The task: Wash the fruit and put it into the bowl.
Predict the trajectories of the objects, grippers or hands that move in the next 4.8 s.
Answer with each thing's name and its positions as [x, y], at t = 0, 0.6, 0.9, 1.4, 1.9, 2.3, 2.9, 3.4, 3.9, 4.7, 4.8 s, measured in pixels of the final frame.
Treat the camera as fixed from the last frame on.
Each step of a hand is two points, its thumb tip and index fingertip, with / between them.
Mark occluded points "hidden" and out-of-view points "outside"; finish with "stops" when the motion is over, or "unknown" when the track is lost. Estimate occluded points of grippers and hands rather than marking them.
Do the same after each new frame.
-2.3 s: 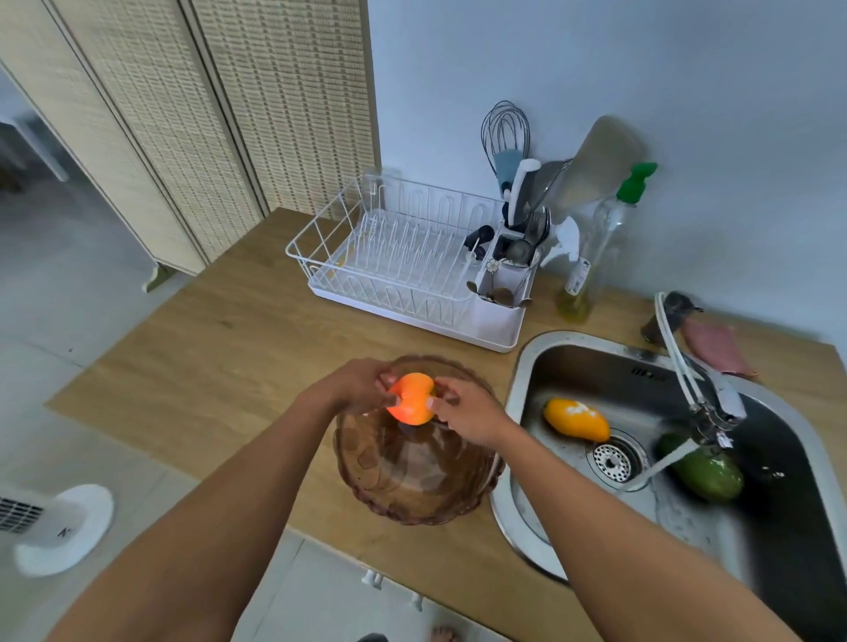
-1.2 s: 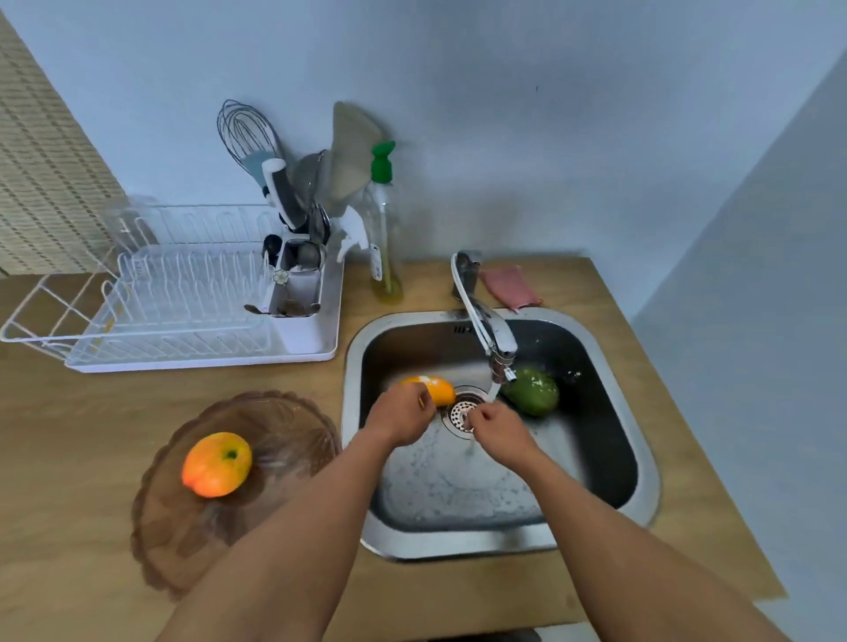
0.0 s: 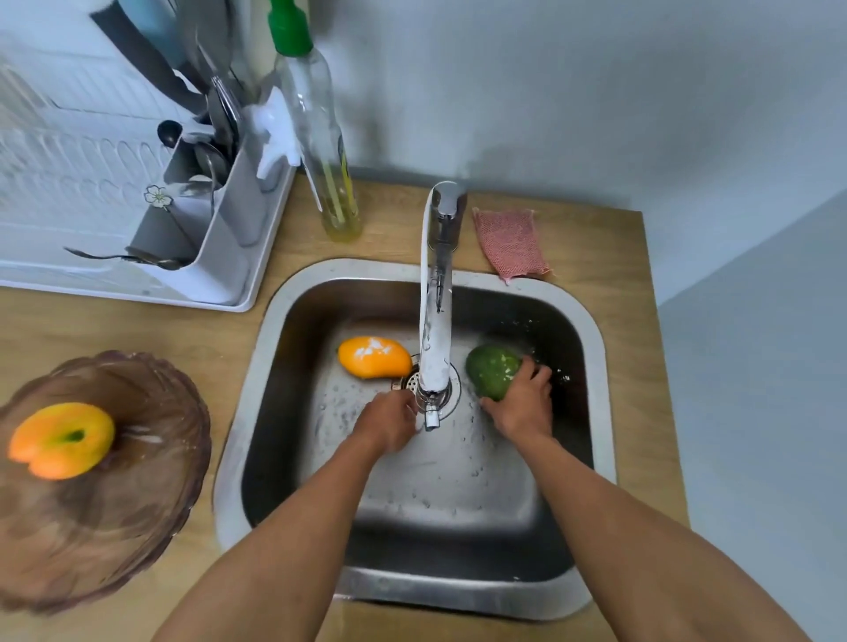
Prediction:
large green mango: [494, 371] [432, 410] [416, 414] [419, 409] [424, 416] [420, 419] [418, 418] [406, 422] [423, 419] [411, 424] [408, 430]
left hand: [411, 419]/[415, 419] [403, 381]/[414, 405] [418, 396]/[413, 395] [412, 397]/[416, 389] [423, 396]/[426, 391] [413, 404]/[416, 397] [406, 397]/[412, 396] [398, 396]/[405, 399] [394, 375]/[415, 410] [396, 382]/[406, 412] [403, 401]/[406, 399]
right hand: [481, 400]/[526, 362] [415, 443]/[455, 394] [398, 450]/[436, 399] [441, 398]/[439, 400] [445, 411]/[448, 399] [450, 397]/[441, 391] [455, 405]/[440, 395] [443, 400]/[427, 396] [464, 396]/[447, 405] [455, 400]/[429, 405] [449, 408]/[424, 415]

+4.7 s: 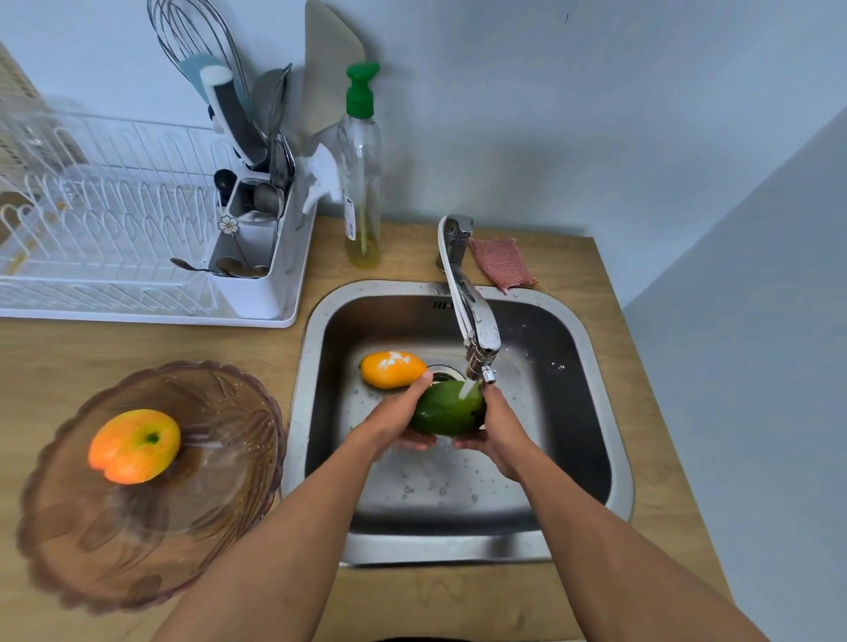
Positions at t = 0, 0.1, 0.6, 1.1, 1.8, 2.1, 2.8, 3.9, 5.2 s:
large green mango: [447, 408] [446, 413] [420, 405] [394, 386] [367, 365] [351, 368] [148, 503] [132, 504] [132, 504]
left hand: [432, 371]/[438, 402] [441, 386]/[437, 391] [417, 373]/[401, 386] [412, 389]/[386, 351] [374, 366]/[344, 332] [324, 361]/[313, 354] [101, 493]/[109, 484] [199, 373]/[190, 389] [405, 383]/[369, 344]
right hand: [482, 383]/[458, 393] [477, 391]/[455, 403] [448, 399]/[430, 428] [422, 386]/[387, 404] [401, 366]/[391, 366] [376, 337]/[370, 341] [152, 491]/[163, 455] [328, 365]/[313, 376] [442, 407]/[433, 412]

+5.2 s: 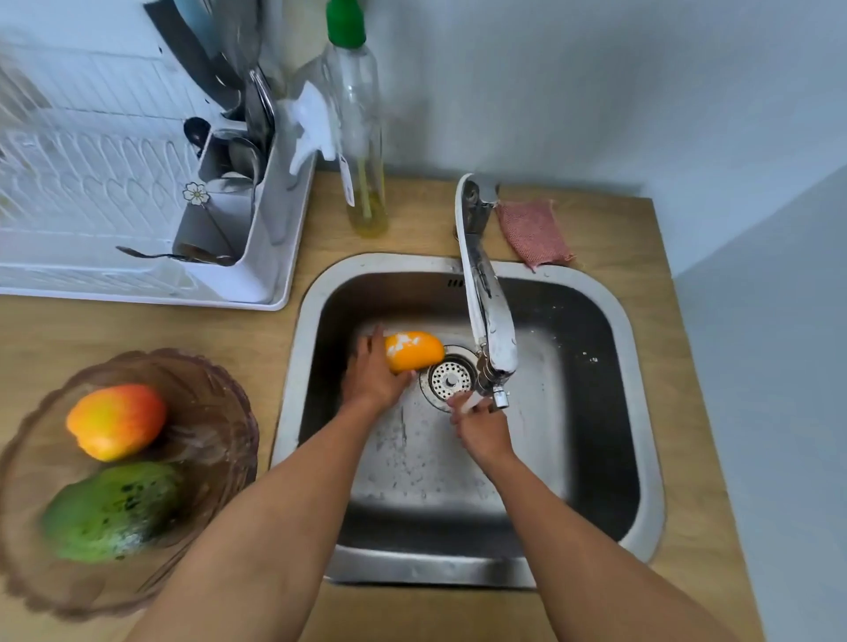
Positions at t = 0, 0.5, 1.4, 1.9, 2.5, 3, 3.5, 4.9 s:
oblong yellow mango: [410, 351] [448, 403] [459, 412] [450, 414] [480, 423] [456, 413] [447, 418] [372, 416]
left hand: [415, 372]/[379, 326] [452, 432]/[426, 380] [434, 388]/[435, 382] [424, 381]/[425, 387] [459, 382]/[453, 388] [437, 375]/[432, 377] [442, 400]/[428, 379] [392, 386]/[382, 349]
right hand: [454, 404]/[444, 406] [484, 397]/[480, 400] [489, 419]/[492, 410] [480, 407]/[477, 407] [514, 415]/[497, 433] [502, 403]/[477, 423] [461, 411]/[475, 399] [365, 432]/[392, 379]

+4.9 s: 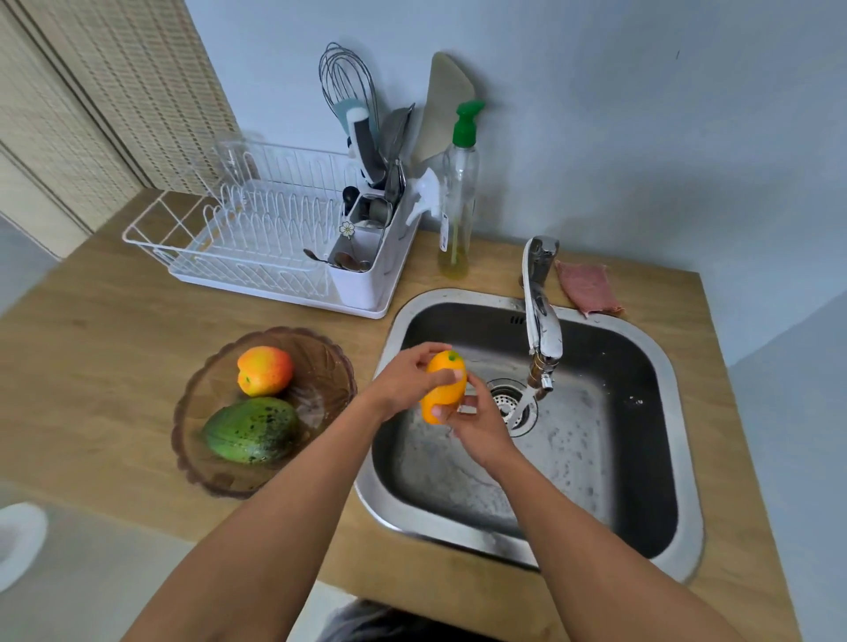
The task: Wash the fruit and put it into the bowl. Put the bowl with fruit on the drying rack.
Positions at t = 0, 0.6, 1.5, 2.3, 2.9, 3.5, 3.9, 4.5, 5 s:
round red-yellow fruit: [265, 371] [265, 371] [265, 371] [252, 372] [236, 381] stops
oblong yellow mango: [443, 385] [405, 377] [274, 345] [68, 439] outside stops
brown scalloped glass bowl: [265, 410] [265, 410] [265, 410] [265, 410] [263, 412] [273, 414] [271, 434] [260, 443] [255, 455]
left hand: [459, 374]/[453, 349] [444, 367]/[436, 336] [374, 298]/[381, 298] [250, 347]/[264, 351] [189, 378]/[195, 380] [176, 420]/[173, 423] [179, 377]/[178, 356] [167, 408]/[143, 385] [154, 466]/[163, 482]
right hand: [432, 411]/[457, 378] [432, 406]/[470, 368] [397, 332]/[409, 326] [295, 384]/[324, 369] [339, 371]/[339, 353] [348, 367]/[361, 384] [347, 418]/[366, 439] [356, 437]/[361, 442] [325, 398]/[332, 407]

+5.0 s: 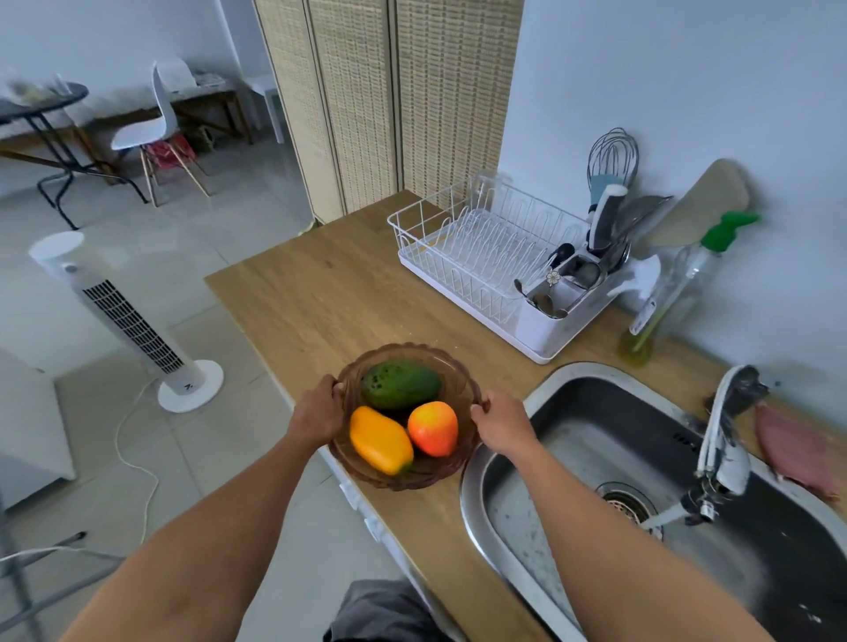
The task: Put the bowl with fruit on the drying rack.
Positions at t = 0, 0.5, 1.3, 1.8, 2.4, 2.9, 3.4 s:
round red-yellow fruit: [433, 429] [424, 376] [470, 241] [507, 236] [510, 238] [500, 223] [500, 223]
large green mango: [401, 385] [398, 327] [448, 183] [493, 183] [496, 189] stops
oblong yellow mango: [381, 439] [350, 356] [398, 177] [453, 187] [461, 205] stops
brown scalloped glass bowl: [404, 416] [399, 361] [451, 224] [491, 217] [493, 218] [488, 204] [488, 204]
left hand: [341, 382]/[337, 396] [344, 319]/[336, 336] [417, 184]/[403, 200] [461, 180]/[454, 191] [465, 181]/[453, 194] [498, 170]/[490, 180] [632, 265]/[618, 273]
right hand: [475, 405]/[476, 415] [468, 369]/[469, 387] [510, 232]/[503, 246] [542, 224]/[539, 237] [538, 223]/[547, 236] [545, 226]/[543, 253] [696, 294]/[687, 323]

